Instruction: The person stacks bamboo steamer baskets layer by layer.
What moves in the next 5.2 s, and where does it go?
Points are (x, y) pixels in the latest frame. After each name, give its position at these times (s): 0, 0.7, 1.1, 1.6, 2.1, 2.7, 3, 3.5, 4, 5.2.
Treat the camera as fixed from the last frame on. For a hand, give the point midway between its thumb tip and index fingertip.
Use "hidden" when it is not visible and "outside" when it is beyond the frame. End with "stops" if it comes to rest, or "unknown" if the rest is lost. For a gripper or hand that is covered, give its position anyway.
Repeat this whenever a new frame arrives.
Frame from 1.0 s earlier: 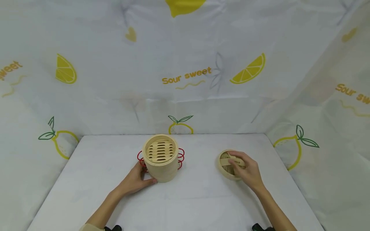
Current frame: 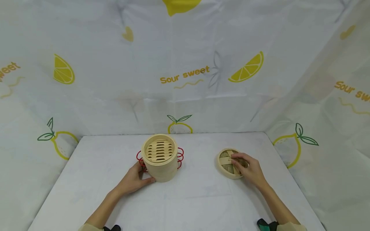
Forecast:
woven bamboo steamer lid: (232, 162) (232, 162) (232, 162) (231, 163) (227, 161) (222, 158) (219, 156) (215, 152) (211, 147) (197, 143)
right hand: (237, 161) (237, 162) (238, 161) (237, 161) (235, 158) (230, 154) (227, 152) (223, 148) (219, 144) (205, 139)

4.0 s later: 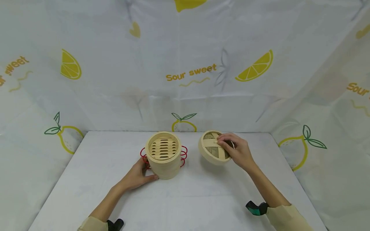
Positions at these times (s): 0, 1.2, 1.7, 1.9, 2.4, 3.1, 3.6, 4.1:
woven bamboo steamer lid: (215, 147) (202, 142) (194, 141) (189, 142) (183, 142) (175, 141) (170, 141) (163, 142)
right hand: (224, 144) (210, 138) (202, 138) (197, 138) (191, 138) (183, 137) (176, 137) (170, 137)

